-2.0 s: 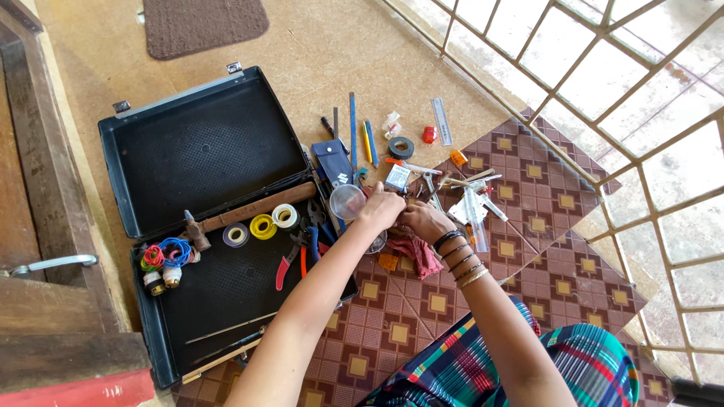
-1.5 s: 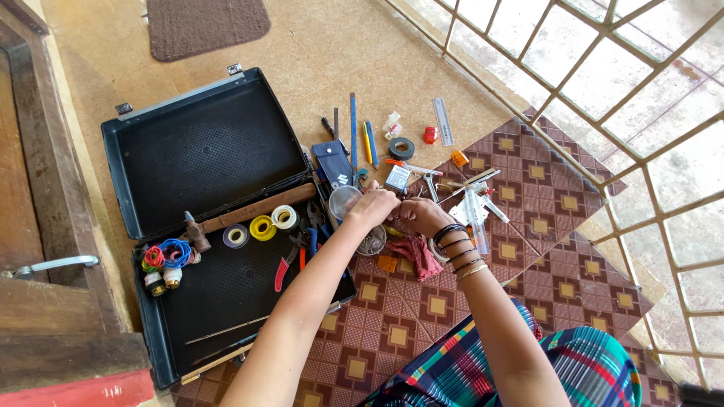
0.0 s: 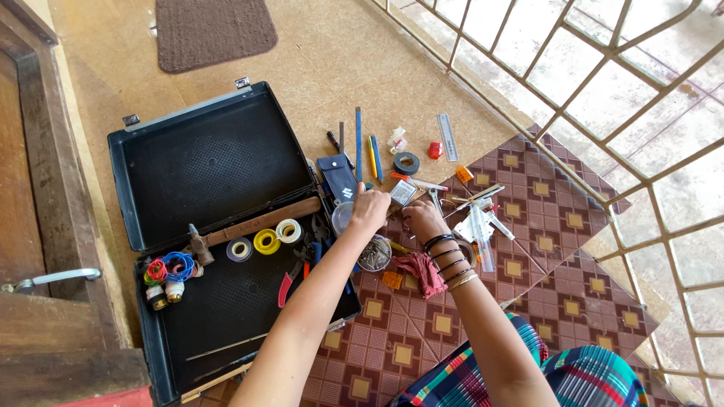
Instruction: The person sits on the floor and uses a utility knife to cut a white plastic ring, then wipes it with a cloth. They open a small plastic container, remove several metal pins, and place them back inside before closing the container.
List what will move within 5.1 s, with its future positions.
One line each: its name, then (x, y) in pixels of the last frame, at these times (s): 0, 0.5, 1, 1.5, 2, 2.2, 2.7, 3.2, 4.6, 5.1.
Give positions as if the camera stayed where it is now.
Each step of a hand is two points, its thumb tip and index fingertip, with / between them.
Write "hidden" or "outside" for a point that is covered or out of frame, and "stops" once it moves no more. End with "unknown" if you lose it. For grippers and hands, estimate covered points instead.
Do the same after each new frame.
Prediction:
bunch of small metal pins and screws: hidden hidden hidden (409, 226) (379, 241) (374, 241) (409, 236) stops
left hand: (382, 219)/(379, 208) (386, 203)/(385, 207) (394, 208)/(397, 210) (393, 207)/(395, 214) (376, 233)/(376, 233) (369, 242)/(371, 239) (398, 249)/(397, 238) (414, 235)/(425, 223) (407, 229)/(405, 230) (390, 216)/(394, 212)
right hand: (406, 222)/(404, 213) (401, 232)/(394, 216) (408, 222)/(406, 220) (408, 227)/(411, 222) (383, 248)/(383, 241) (382, 242)/(379, 236) (426, 241)/(422, 239) (441, 233)/(439, 230) (436, 238)/(439, 233) (422, 233)/(417, 234)

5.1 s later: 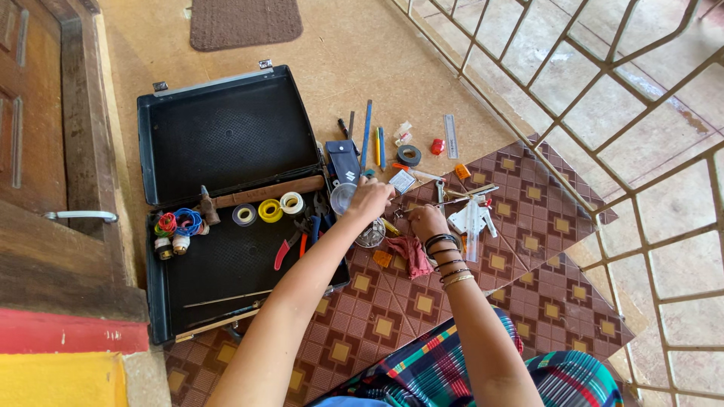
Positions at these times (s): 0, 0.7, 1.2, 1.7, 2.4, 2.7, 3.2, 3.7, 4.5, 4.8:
bunch of small metal pins and screws: (399, 211) (396, 210) (393, 209) (397, 207) (385, 200) (384, 199) (373, 207) (361, 215) hidden hidden
left hand: (386, 197)/(390, 194) (382, 198)/(390, 196) (387, 197)/(393, 194) (386, 199)/(388, 199) (382, 196)/(388, 191) (379, 200)/(382, 195) (377, 206)/(379, 199) (359, 217)/(366, 209) (390, 200)/(389, 198) (384, 196)/(384, 193)
right hand: (413, 217)/(409, 217) (393, 219)/(389, 203) (393, 220)/(395, 199) (399, 217)/(401, 203) (390, 216)/(384, 208) (392, 213)/(391, 207) (399, 203)/(401, 202) (369, 222)/(369, 215) (399, 217)/(403, 214) (405, 209)/(405, 213)

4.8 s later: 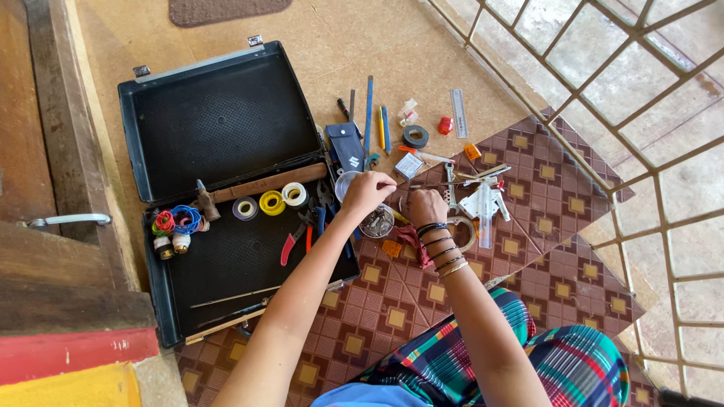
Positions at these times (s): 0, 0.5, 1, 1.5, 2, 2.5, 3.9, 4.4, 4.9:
thin metal pin: hidden (401, 189) (399, 175) (402, 170) (408, 171) (405, 174) (406, 174) (382, 196) (381, 207)
left hand: (394, 188)/(394, 184) (397, 189)/(397, 185) (395, 179)/(397, 175) (394, 174)/(396, 166) (395, 174)/(400, 166) (393, 173)/(398, 167) (399, 176)/(402, 171) (381, 198)/(381, 195) (376, 210)/(376, 205)
right hand: (415, 200)/(415, 204) (406, 196)/(407, 196) (403, 181)/(403, 176) (408, 176)/(419, 169) (411, 178)/(420, 175) (411, 178)/(427, 182) (414, 176)/(430, 182) (419, 185)/(429, 182) (385, 211)/(388, 205)

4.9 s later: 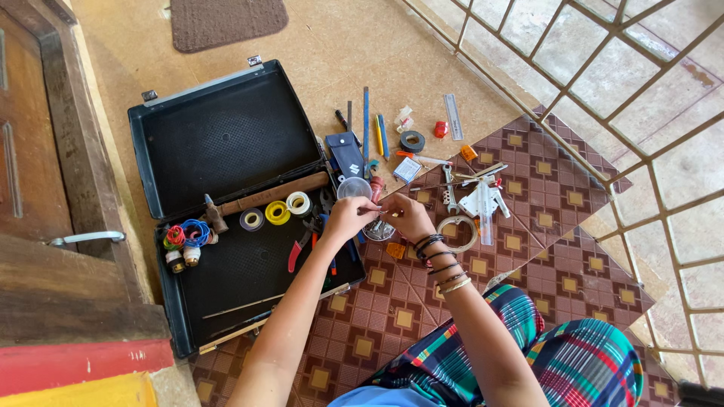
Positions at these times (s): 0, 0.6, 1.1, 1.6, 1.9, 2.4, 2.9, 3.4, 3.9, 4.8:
thin metal pin: (381, 210) (390, 189) (385, 169) (388, 172) (390, 171) (393, 174) (402, 175) (399, 177) (400, 177) (390, 186)
left hand: (376, 214)/(376, 208) (384, 196)/(386, 188) (379, 182)/(379, 171) (382, 178)/(380, 167) (383, 180)/(381, 168) (388, 183)/(388, 169) (396, 183)/(397, 163) (392, 182)/(393, 165) (391, 184)/(397, 167) (384, 197)/(388, 181)
right hand: (385, 214)/(388, 208) (410, 201)/(411, 202) (399, 177)/(410, 169) (397, 179)/(411, 174) (398, 179)/(414, 176) (400, 178)/(412, 175) (407, 175)/(409, 171) (403, 183)/(398, 179) (406, 179)/(405, 189) (392, 189)/(397, 195)

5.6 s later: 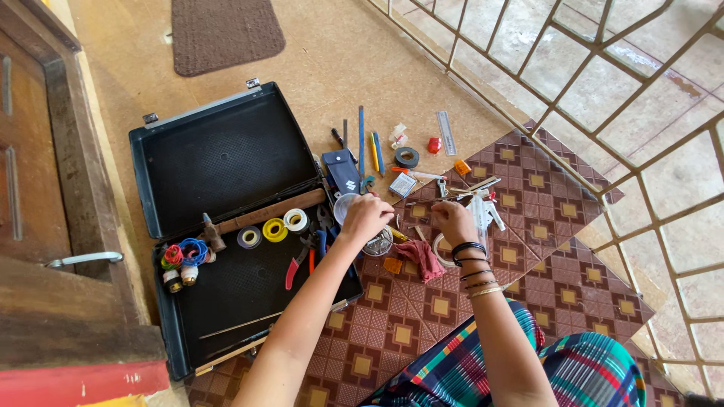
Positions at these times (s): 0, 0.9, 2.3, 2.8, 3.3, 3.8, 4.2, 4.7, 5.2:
left hand: (392, 216)/(392, 213) (410, 210)/(405, 209) (383, 197)/(386, 196) (382, 195)/(380, 202) (387, 207)/(390, 200) (376, 226)/(375, 220) (376, 228)/(375, 216) (380, 228)/(379, 225) (383, 199)/(378, 199)
right hand: (435, 213)/(433, 208) (424, 216)/(424, 212) (429, 180)/(429, 179) (432, 189)/(432, 186) (410, 199)/(410, 202) (391, 224)/(394, 222) (389, 229)/(387, 223) (392, 222)/(391, 218) (416, 210)/(415, 208)

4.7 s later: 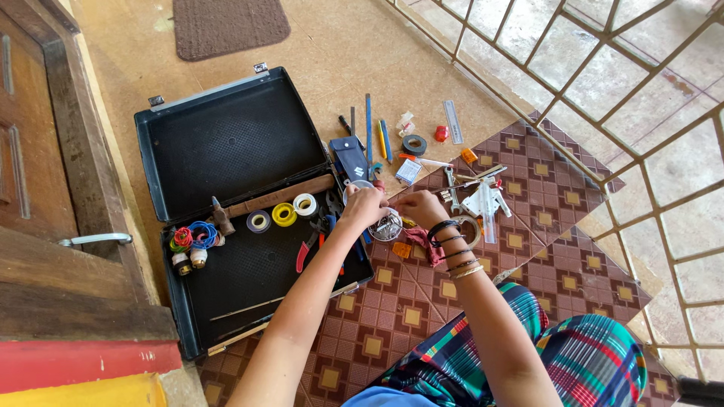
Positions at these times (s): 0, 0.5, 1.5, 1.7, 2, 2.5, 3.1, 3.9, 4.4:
left hand: (387, 214)/(385, 211) (390, 186)/(385, 186) (403, 175)/(402, 178) (406, 187)/(400, 190) (406, 184)/(405, 189) (404, 182)/(405, 186) (402, 180)/(406, 180) (382, 206)/(385, 206) (391, 212)/(393, 209)
right hand: (399, 209)/(397, 205) (421, 198)/(420, 196) (424, 196)/(429, 200) (425, 197)/(430, 199) (426, 199)/(428, 201) (430, 197)/(429, 200) (431, 196)/(432, 200) (401, 200)/(403, 198) (420, 189)/(420, 189)

